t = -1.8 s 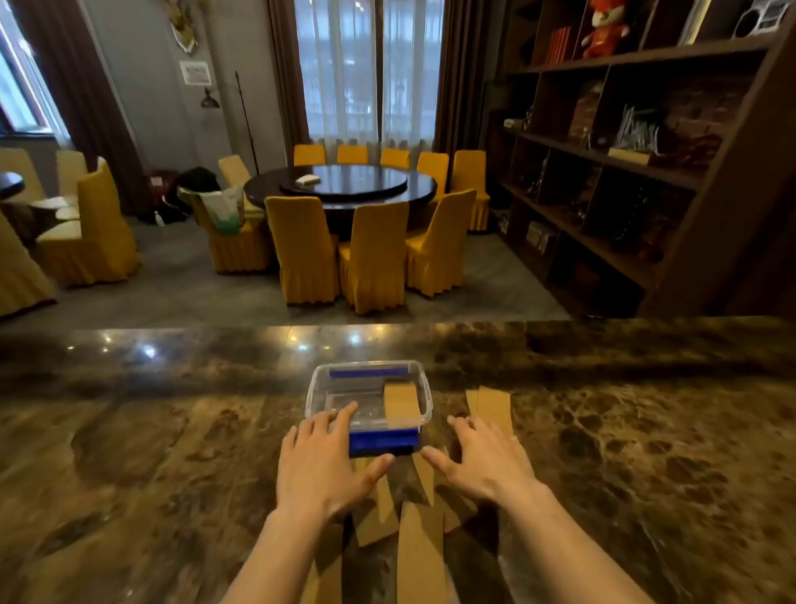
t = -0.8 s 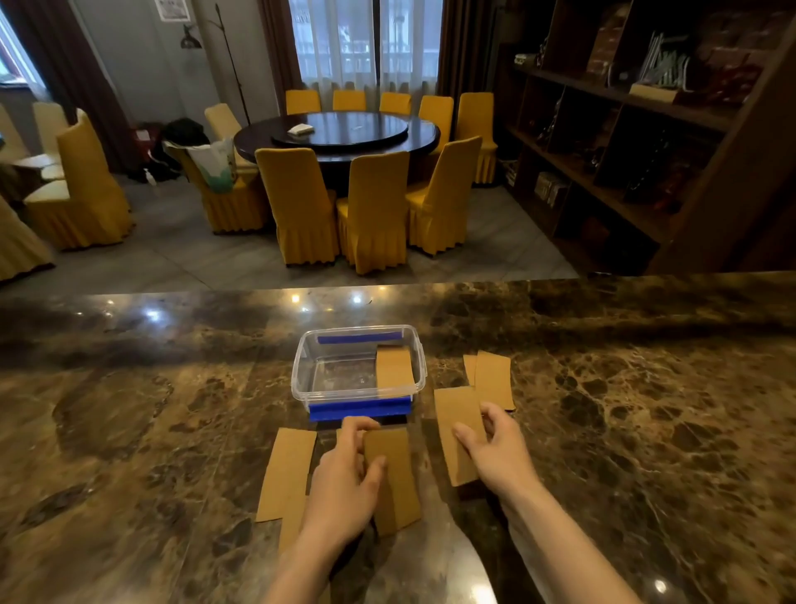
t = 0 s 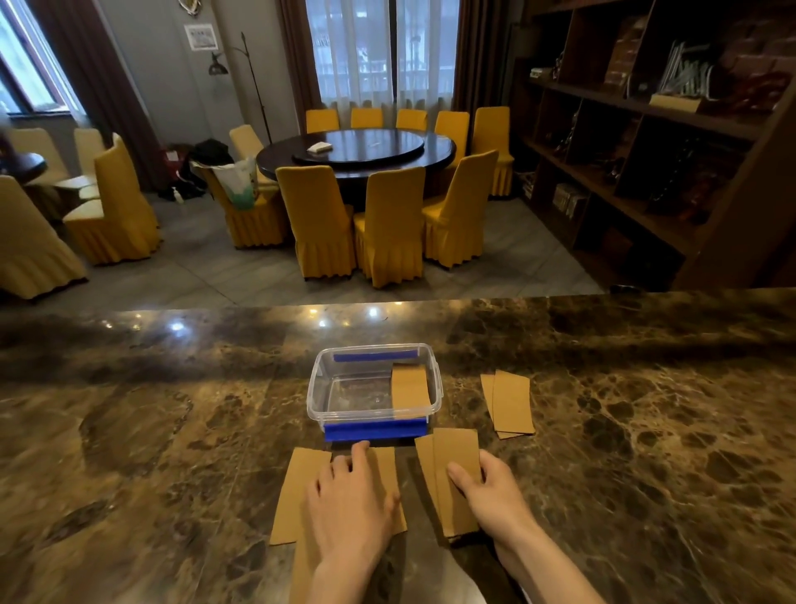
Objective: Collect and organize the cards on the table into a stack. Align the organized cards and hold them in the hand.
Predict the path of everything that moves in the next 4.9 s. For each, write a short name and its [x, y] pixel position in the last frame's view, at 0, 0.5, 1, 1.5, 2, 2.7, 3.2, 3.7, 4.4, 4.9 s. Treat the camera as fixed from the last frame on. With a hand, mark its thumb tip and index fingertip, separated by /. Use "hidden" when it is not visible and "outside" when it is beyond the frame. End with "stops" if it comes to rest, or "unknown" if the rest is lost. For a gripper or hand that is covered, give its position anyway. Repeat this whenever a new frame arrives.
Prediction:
brown cardboard card: [459, 479] [440, 477] [411, 488] [379, 497] [412, 484] [414, 471] [523, 407] [520, 392] [537, 396] [525, 423]
brown cardboard card: [387, 491] [407, 478] hidden hidden hidden hidden hidden hidden hidden hidden
brown cardboard card: [303, 560] [303, 560] [307, 589] [316, 518] hidden hidden hidden hidden hidden hidden
brown cardboard card: [297, 494] [297, 494] [297, 494] [301, 489] [304, 485] [378, 474] hidden hidden hidden hidden
left hand: [406, 482]/[366, 433] [407, 460]/[394, 428] [334, 592]/[337, 493] [335, 467]/[331, 447] [321, 487]/[285, 442] [387, 463]/[377, 437] [518, 415]/[491, 390] [520, 395]/[484, 374] [527, 412]/[526, 377] [507, 380]/[518, 402]
right hand: [452, 462]/[451, 451] [435, 469]/[447, 453] [408, 475]/[403, 465] [373, 483]/[375, 462] [410, 472]/[411, 453] [410, 460]/[410, 439] [522, 410]/[528, 394] [523, 393]/[530, 379] [547, 370]/[522, 380] [558, 391]/[518, 399]

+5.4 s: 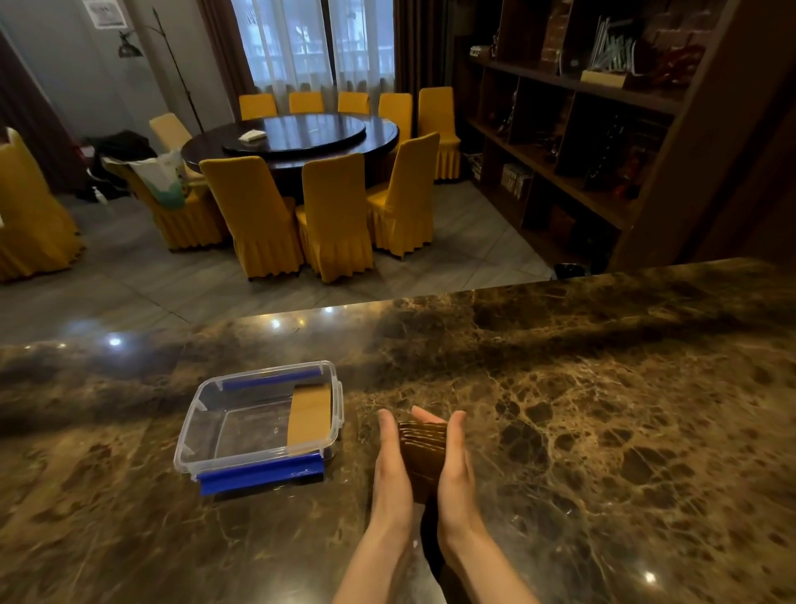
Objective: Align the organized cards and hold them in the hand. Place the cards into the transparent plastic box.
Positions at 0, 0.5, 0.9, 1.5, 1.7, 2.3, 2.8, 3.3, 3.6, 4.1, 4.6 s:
brown cardboard card: [423, 460] [415, 453] [414, 459] [412, 472] [404, 475] [399, 477] [397, 489] [395, 495] [403, 491] [398, 472] [256, 381]
left hand: [393, 407]/[427, 425] [384, 409]/[393, 410] [385, 415]/[399, 421] [405, 484]/[404, 441] [387, 476]/[401, 421] [357, 428]/[374, 423] [347, 448]/[367, 443] [348, 463]/[368, 452] [403, 468]/[400, 444] [394, 472]/[399, 442] [256, 371]/[252, 359]
right hand: [455, 406]/[410, 410] [436, 405]/[424, 402] [431, 417]/[412, 426] [439, 418]/[426, 446] [407, 428]/[405, 445] [428, 429]/[424, 454] [421, 443]/[419, 472] [421, 449]/[419, 476] [422, 448]/[418, 474] [423, 425]/[409, 438] [274, 381]/[282, 359]

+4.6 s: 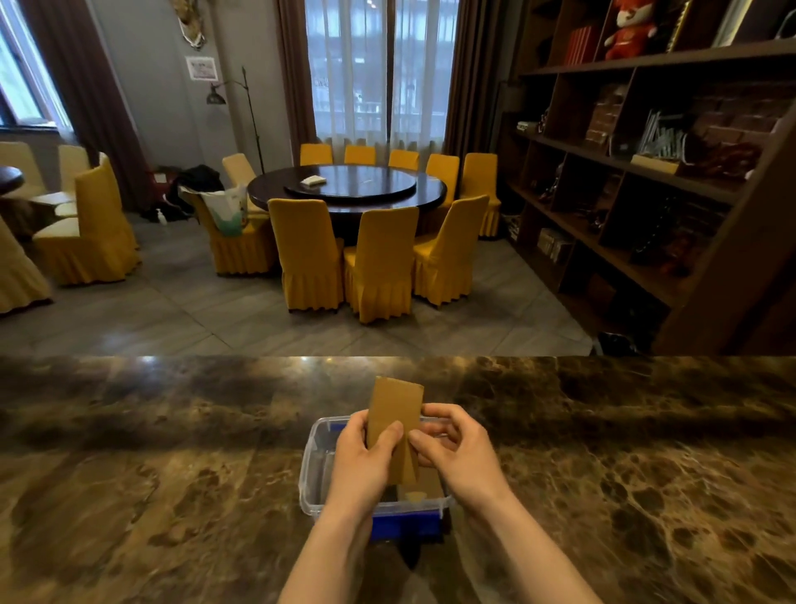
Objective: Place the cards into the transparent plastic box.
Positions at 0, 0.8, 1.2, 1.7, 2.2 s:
brown cardboard card: [394, 431] [374, 460] stops
left hand: [398, 421]/[390, 408] [369, 457]/[354, 445] [374, 461]/[350, 446] [376, 462]/[375, 434] [379, 466]/[365, 428]
right hand: [411, 433]/[417, 411] [382, 458]/[393, 440] [386, 464]/[397, 435] [390, 454]/[391, 444] [383, 471]/[388, 473]

